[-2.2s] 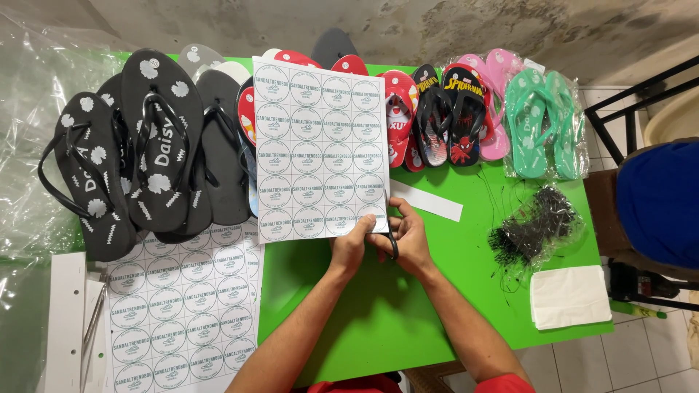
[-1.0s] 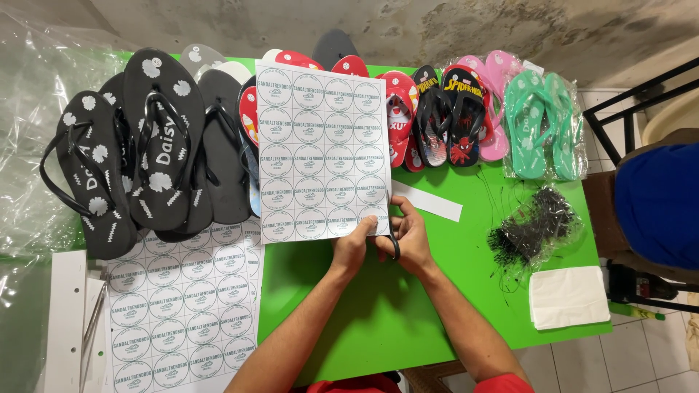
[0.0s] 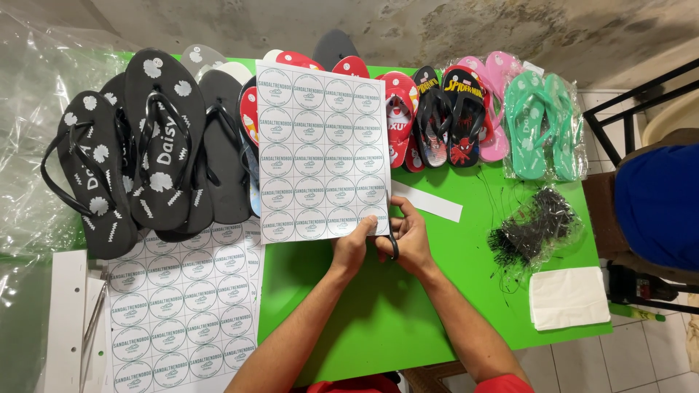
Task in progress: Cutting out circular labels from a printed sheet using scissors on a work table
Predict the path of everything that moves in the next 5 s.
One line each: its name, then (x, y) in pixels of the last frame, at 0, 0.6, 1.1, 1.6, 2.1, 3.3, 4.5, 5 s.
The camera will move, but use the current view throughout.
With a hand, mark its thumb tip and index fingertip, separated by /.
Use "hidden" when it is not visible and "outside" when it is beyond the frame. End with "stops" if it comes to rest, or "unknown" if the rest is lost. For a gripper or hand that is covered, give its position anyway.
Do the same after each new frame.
left hand: (378, 207)/(375, 211) (378, 210)/(375, 213) (372, 219)/(381, 236) (376, 220)/(386, 234) (382, 220)/(382, 225) (384, 221)/(386, 228) (379, 219)/(377, 219) (387, 224)/(382, 221)

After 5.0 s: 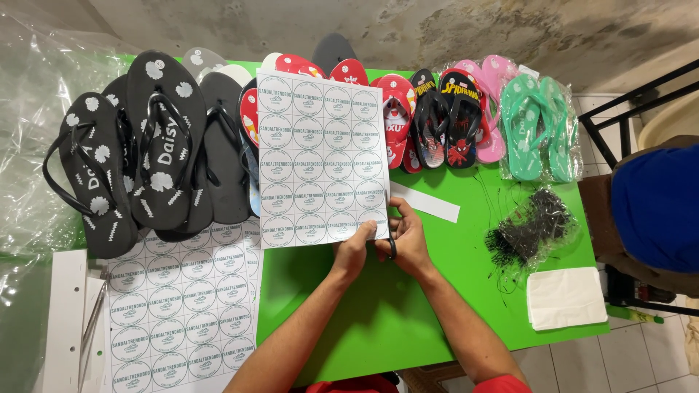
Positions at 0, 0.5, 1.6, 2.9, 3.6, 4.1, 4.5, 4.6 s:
printed sheet of circular labels: (323, 160) (326, 163) (325, 161) (357, 212) (321, 237) (315, 240) (328, 284) (329, 275)
black-handled scissors: (390, 228) (392, 229) (392, 229) (437, 247) (428, 247) (421, 252) (419, 263) (418, 264)
left hand: (385, 223)/(380, 220) (378, 222)/(387, 245) (381, 219)/(383, 218) (383, 272)/(369, 215) (321, 226)/(349, 202) (266, 199)/(320, 206) (295, 246)/(313, 234) (283, 250)/(306, 233)
right hand: (370, 240)/(379, 203) (371, 239)/(380, 203) (370, 234)/(380, 204) (424, 262)/(408, 219) (419, 268)/(401, 230) (414, 272)/(392, 237) (415, 289)/(391, 259) (414, 287)/(388, 258)

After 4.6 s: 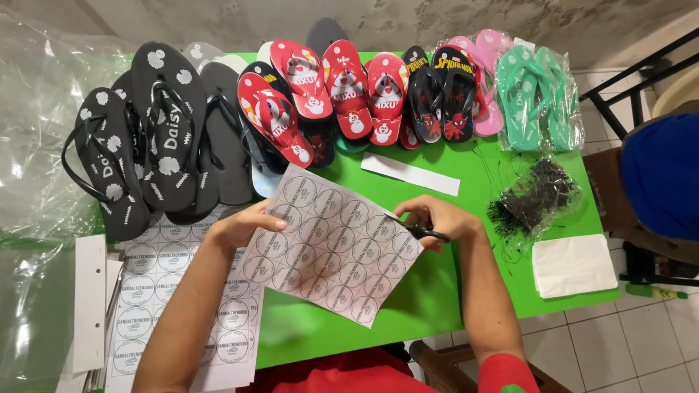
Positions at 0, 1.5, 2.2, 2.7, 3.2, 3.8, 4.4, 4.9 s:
printed sheet of circular labels: (331, 246) (319, 251) (324, 257) (322, 260) (321, 257) stops
black-handled scissors: (417, 230) (408, 234) (406, 238) (404, 239) (404, 238) stops
left hand: (286, 222)/(307, 207) (273, 221)/(293, 220) (275, 228)/(295, 227) (275, 230)/(293, 230) (274, 229)/(296, 229) (273, 229)/(290, 229) stops
right hand: (413, 253)/(388, 227) (404, 257)/(377, 229) (400, 262)/(372, 232) (394, 263)/(365, 237) (394, 258)/(374, 240) (397, 259)/(382, 243) (396, 259)/(380, 240) (395, 261)/(377, 239)

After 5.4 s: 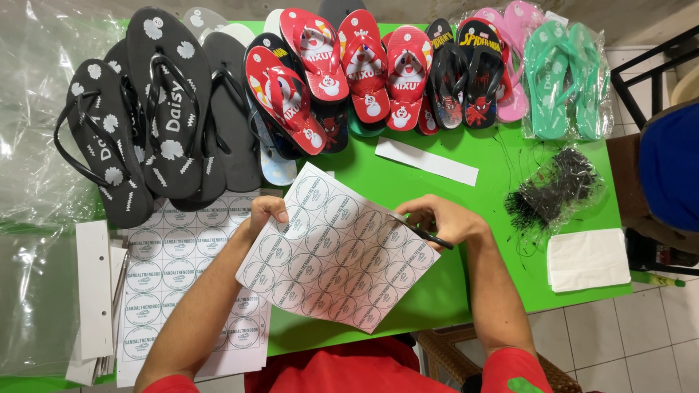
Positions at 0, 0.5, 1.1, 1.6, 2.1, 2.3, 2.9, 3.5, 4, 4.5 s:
left hand: (284, 218)/(300, 219) (280, 213)/(285, 214) (279, 214)/(287, 212) (280, 210)/(289, 210) (283, 211)/(323, 206) (288, 211)/(329, 207) (286, 215)/(323, 213) (283, 211)/(315, 207) (284, 212)/(314, 207) (287, 214)/(319, 211)

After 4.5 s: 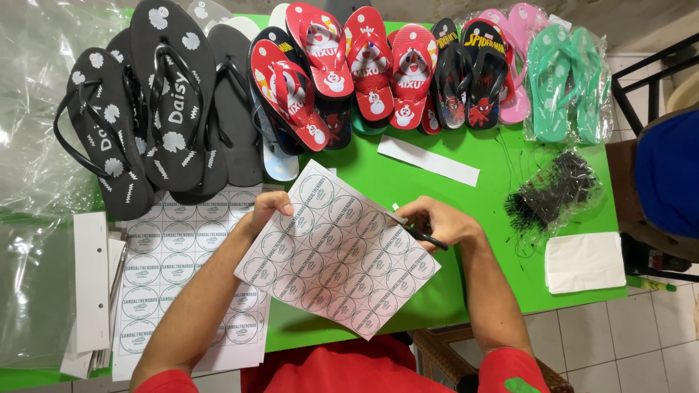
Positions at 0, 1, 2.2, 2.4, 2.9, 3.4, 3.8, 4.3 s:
left hand: (288, 210)/(320, 208) (288, 210)/(320, 209) (290, 212)/(318, 213) (289, 211)/(317, 212) (289, 212)/(319, 212) (291, 214)/(314, 215) (292, 211)/(309, 213) (291, 207)/(302, 206)

